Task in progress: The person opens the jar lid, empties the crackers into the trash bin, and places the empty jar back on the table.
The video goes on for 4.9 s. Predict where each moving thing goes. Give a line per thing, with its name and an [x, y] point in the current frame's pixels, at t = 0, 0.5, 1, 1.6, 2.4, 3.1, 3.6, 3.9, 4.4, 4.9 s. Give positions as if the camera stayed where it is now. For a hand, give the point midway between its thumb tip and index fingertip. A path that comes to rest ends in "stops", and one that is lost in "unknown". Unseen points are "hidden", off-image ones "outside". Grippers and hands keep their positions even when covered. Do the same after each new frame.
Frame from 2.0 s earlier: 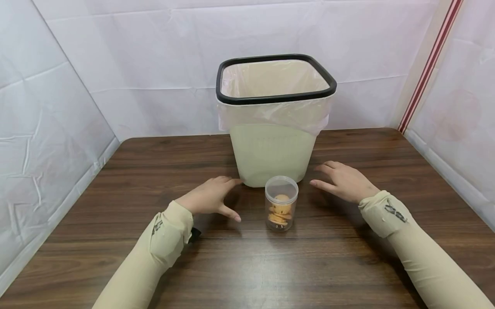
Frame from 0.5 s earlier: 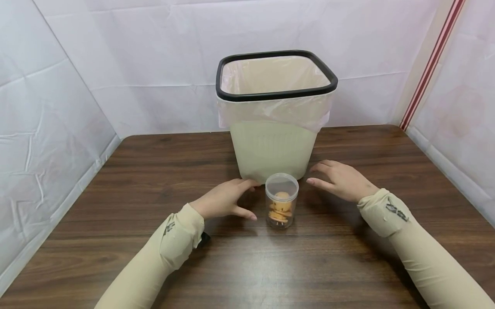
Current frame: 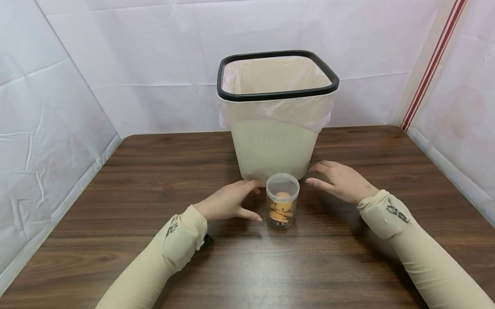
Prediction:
left hand: [258, 200] [262, 201] [265, 200] [267, 202] [272, 199] [276, 198] stops
right hand: [301, 175] [299, 175] [296, 175] [294, 176] [291, 174] [285, 176] [283, 179] stops

